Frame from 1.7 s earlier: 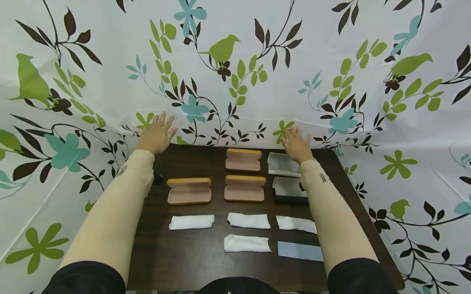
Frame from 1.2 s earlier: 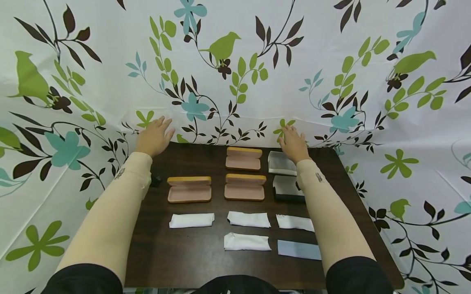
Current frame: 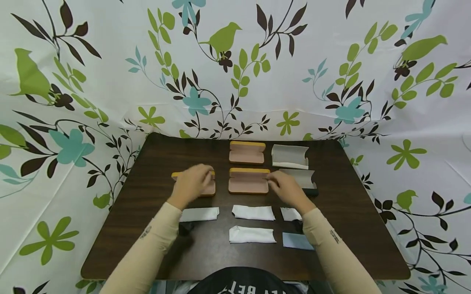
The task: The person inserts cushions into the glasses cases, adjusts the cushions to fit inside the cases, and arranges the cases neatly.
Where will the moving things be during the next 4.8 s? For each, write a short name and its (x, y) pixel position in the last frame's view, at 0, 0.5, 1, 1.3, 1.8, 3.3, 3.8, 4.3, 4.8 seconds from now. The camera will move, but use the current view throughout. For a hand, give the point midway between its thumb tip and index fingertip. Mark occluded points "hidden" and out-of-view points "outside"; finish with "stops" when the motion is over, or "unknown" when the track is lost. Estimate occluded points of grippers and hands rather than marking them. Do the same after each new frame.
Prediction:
folded white cloth cushion: (253, 212) (251, 212) (251, 213) (250, 211) (249, 202) (246, 187) stops
left hand: (208, 172) (235, 207) (234, 213) (231, 212) (231, 204) (228, 187) stops
right hand: (266, 181) (262, 212) (264, 216) (264, 216) (263, 205) (258, 188) stops

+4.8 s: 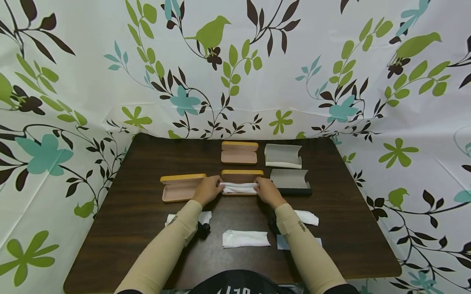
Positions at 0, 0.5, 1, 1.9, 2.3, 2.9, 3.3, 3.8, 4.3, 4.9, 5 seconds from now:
left hand: (221, 188) (221, 186) (220, 183) (224, 190) (223, 188) (222, 174) (224, 178) (223, 187) (222, 192) stops
right hand: (252, 188) (253, 187) (258, 187) (256, 194) (258, 192) (256, 172) (256, 176) (256, 183) (255, 188) stops

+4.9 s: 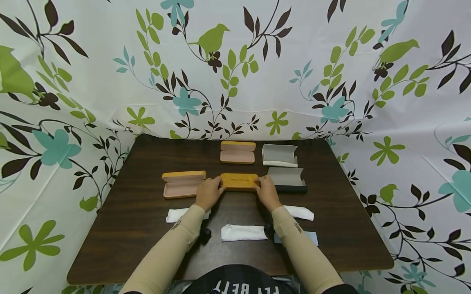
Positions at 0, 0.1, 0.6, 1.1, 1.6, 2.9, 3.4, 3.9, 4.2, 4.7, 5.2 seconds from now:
folded white cloth cushion: (177, 215) (177, 215) (177, 215) (179, 217) (178, 216) (176, 197) (178, 192) (180, 189) stops
left hand: (221, 189) (219, 189) (198, 196) (175, 213) (170, 217) (162, 198) (164, 192) (164, 189) (164, 187) (163, 186) (152, 174)
right hand: (252, 186) (252, 186) (227, 191) (203, 207) (197, 213) (195, 195) (195, 190) (196, 186) (196, 185) (197, 184) (203, 171)

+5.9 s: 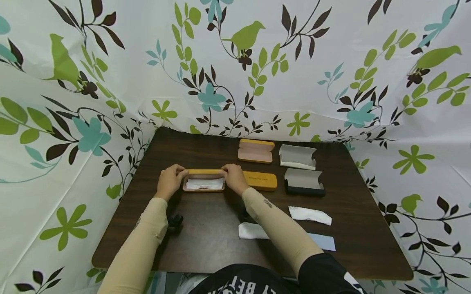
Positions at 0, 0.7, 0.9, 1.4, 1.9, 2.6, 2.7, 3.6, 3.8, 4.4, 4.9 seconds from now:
folded white cloth cushion: (253, 231) (253, 231) (253, 231) (253, 231) (253, 231) (253, 231) (253, 231) (262, 231) (262, 231) (259, 219) (256, 196)
left hand: (181, 172) (181, 180) (181, 181) (182, 185) (183, 188) (219, 197) (230, 204) (242, 230) (240, 229) (238, 218) (237, 194)
right hand: (217, 172) (216, 179) (215, 180) (217, 185) (219, 185) (253, 193) (258, 200) (277, 232) (276, 232) (274, 218) (271, 197)

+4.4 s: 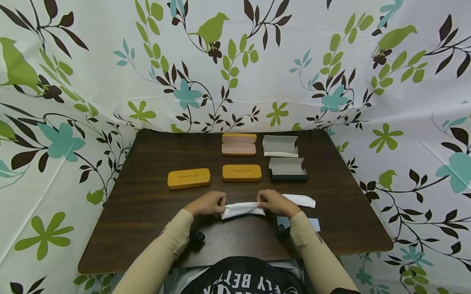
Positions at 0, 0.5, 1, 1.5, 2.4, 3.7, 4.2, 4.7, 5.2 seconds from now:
folded white cloth cushion: (243, 210) (238, 187) (235, 172) (234, 163) (237, 148) stops
left hand: (221, 211) (219, 187) (215, 170) (215, 161) (218, 146) (221, 139) (221, 144) stops
right hand: (257, 208) (253, 187) (249, 171) (248, 161) (249, 147) (250, 139) (250, 142) (250, 145) (251, 147)

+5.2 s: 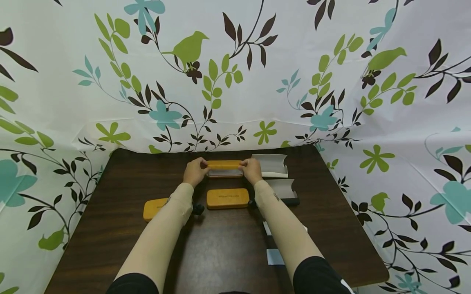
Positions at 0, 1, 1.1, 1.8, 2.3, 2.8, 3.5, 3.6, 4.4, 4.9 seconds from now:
folded white cloth cushion: (267, 229) (267, 229) (267, 229) (267, 229) (291, 233) (291, 231) (288, 230) (289, 229) (283, 217) (280, 209)
left hand: (205, 167) (206, 164) (207, 166) (249, 206) (267, 224) (268, 230) (267, 228) (266, 228) (265, 211) (262, 203)
right hand: (237, 166) (244, 164) (250, 166) (290, 195) (297, 223) (300, 229) (299, 228) (299, 227) (295, 213) (292, 203)

